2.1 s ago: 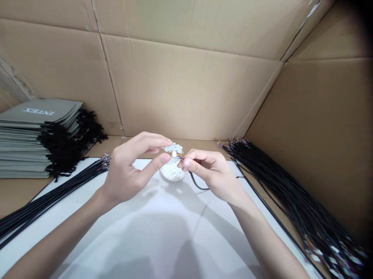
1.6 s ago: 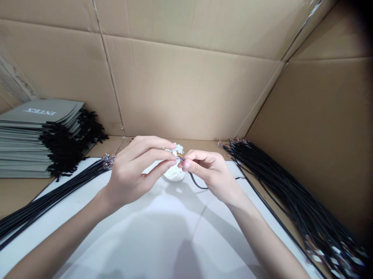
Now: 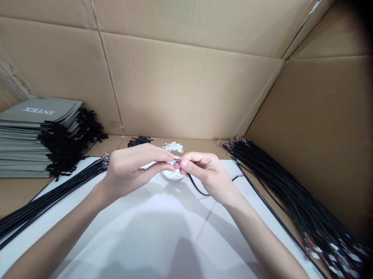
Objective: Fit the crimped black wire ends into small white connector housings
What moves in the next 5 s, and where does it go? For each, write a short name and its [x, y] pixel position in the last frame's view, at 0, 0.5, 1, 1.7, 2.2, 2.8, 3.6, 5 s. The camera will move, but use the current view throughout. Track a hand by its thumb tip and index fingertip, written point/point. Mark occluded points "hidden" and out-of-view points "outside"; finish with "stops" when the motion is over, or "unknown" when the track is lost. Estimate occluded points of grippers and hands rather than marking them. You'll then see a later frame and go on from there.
black cable with crimped wire ends: [198, 190] [193, 185] [194, 185] [234, 182] [232, 187] [234, 189] [230, 187] [192, 193]
small white connector housing: [173, 163] [173, 163] [173, 159] [172, 153] [169, 154] [165, 154] [169, 151] hidden
left hand: [170, 163]/[178, 165] [169, 163]/[175, 166] [172, 164]/[177, 166] [166, 153]/[170, 157] [165, 155]/[171, 160] [163, 148]/[170, 140] [179, 157]/[169, 144] [173, 166]/[162, 158]
right hand: [178, 161]/[181, 175] [177, 165]/[175, 156] [178, 166]/[179, 160] [176, 165]/[177, 158] [176, 168]/[175, 155] [175, 162]/[179, 155] [183, 162]/[177, 150] [181, 165]/[173, 164]

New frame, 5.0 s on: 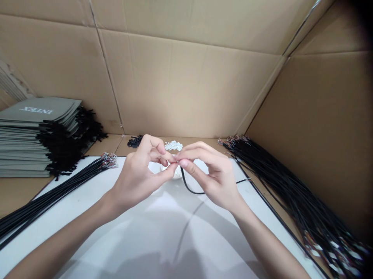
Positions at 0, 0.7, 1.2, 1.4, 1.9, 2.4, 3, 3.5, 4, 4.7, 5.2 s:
black cable with crimped wire ends: [192, 192] [195, 192] [198, 190] [198, 192] [235, 174] [233, 176] [183, 160] [203, 176] [204, 178] stops
small white connector housing: hidden [190, 156] [179, 160] [177, 161] [173, 163] [168, 175] [176, 158] [181, 166] [182, 167] stops
left hand: [173, 165]/[161, 157] [178, 161]/[172, 157] [180, 160]/[175, 149] [179, 159]/[174, 146] [173, 165]/[171, 168] [167, 163]/[170, 170] [179, 160]/[179, 161] [182, 167]/[181, 167] [184, 170]/[182, 171] stops
right hand: [180, 164]/[172, 163] [190, 153]/[190, 155] [180, 156]/[177, 162] [177, 167]/[175, 168] [176, 165]/[176, 167] [172, 170]/[172, 175] [185, 159]/[187, 168] [193, 169]/[193, 181] stops

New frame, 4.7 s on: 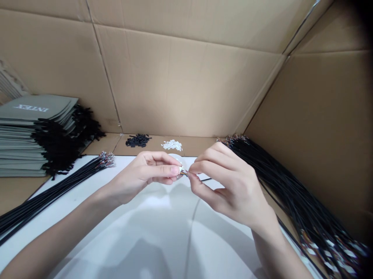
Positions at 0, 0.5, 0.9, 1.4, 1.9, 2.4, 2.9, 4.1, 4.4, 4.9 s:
black cable with crimped wire ends: [205, 180] [203, 179] [198, 177] [196, 180] [196, 183] [198, 186] [200, 189] [198, 191] [197, 192] [199, 195]
small white connector housing: [181, 169] [181, 168] [179, 167] [180, 160] [177, 163] [175, 164] [173, 164] [175, 153] [174, 150] [174, 146]
left hand: [181, 171]/[181, 171] [182, 170]/[181, 172] [181, 172]/[177, 174] [180, 169]/[181, 161] [175, 168]/[183, 164] [170, 163]/[178, 167] [168, 161]/[176, 164] [173, 157]/[175, 159] [172, 154]/[174, 158] [172, 156]/[176, 156]
right hand: [193, 171]/[193, 181] [191, 170]/[192, 182] [185, 172]/[185, 182] [185, 160]/[190, 169] [181, 158]/[183, 166] [177, 170]/[177, 162] [177, 170]/[174, 165] [179, 170]/[185, 159] [180, 162]/[185, 154] [180, 157]/[182, 152]

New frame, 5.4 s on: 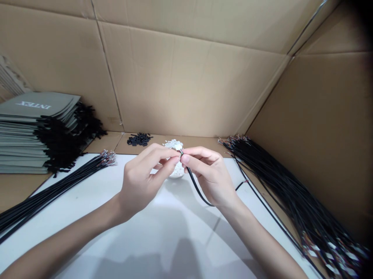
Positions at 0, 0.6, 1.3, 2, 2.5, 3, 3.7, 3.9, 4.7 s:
black cable with crimped wire ends: [202, 196] [201, 200] [201, 200] [202, 202] [203, 199] [201, 199] [206, 204] [206, 206] [205, 212]
small white connector housing: [178, 147] [176, 148] [173, 155] hidden hidden hidden [178, 159] [178, 162] [181, 176]
left hand: [175, 159]/[180, 161] [169, 158]/[172, 163] [174, 161]/[183, 151] [169, 159]/[182, 162] [172, 157]/[179, 161] [170, 155]/[180, 160] [176, 159]/[183, 159] [175, 162]/[184, 163] [185, 175]/[189, 178]
right hand: [180, 158]/[182, 154] [177, 162]/[178, 158] [176, 163]/[176, 163] [177, 163]/[177, 165] [179, 162]/[180, 158] [177, 164]/[179, 160] [180, 168]/[180, 169] [185, 161]/[185, 167] [184, 177]/[187, 181]

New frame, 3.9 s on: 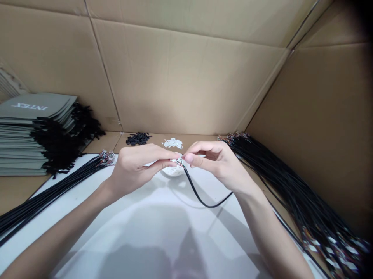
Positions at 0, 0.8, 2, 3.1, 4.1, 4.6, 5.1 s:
black cable with crimped wire ends: [204, 205] [203, 210] [211, 206] [195, 182] [222, 174] stops
small white connector housing: [175, 161] [179, 175] hidden hidden [166, 157] [170, 154] hidden
left hand: [173, 161]/[181, 161] [182, 173]/[187, 177] [179, 170]/[179, 173] [173, 157]/[176, 156] [169, 161]/[174, 157] [167, 157]/[172, 155] [163, 156]/[166, 158]
right hand: [182, 160]/[182, 166] [182, 176]/[185, 179] [184, 168]/[187, 174] [181, 150]/[184, 157] [176, 155]/[177, 164] [177, 156]/[177, 165] [171, 163]/[172, 166]

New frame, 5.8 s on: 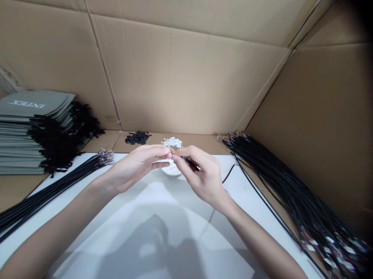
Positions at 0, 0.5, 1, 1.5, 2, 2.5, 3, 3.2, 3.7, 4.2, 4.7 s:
black cable with crimped wire ends: [226, 177] [197, 177] [196, 163] [189, 167] [190, 164] [199, 191] [200, 193] [198, 191] [200, 195] [199, 196] [182, 166]
small white connector housing: hidden hidden [178, 157] [177, 157] [176, 157] [174, 158] [175, 160] [177, 161] [182, 166] [182, 167] [175, 166]
left hand: [171, 149]/[173, 160] [177, 156]/[175, 155] [174, 163]/[178, 154] [165, 158]/[174, 162] [168, 156]/[172, 161] [171, 159]/[168, 166] [177, 158]/[178, 161] [182, 162]/[182, 163] [186, 168]/[188, 165] [183, 169]/[189, 169] [178, 166]/[183, 169]
right hand: [177, 158]/[172, 160] [178, 154]/[180, 160] [178, 163]/[183, 168] [173, 168]/[175, 174] [173, 163]/[177, 169] [179, 162]/[180, 168] [183, 158]/[188, 165] [185, 161]/[191, 169] [195, 169]/[198, 177] [192, 168]/[195, 178] [181, 165]/[186, 176]

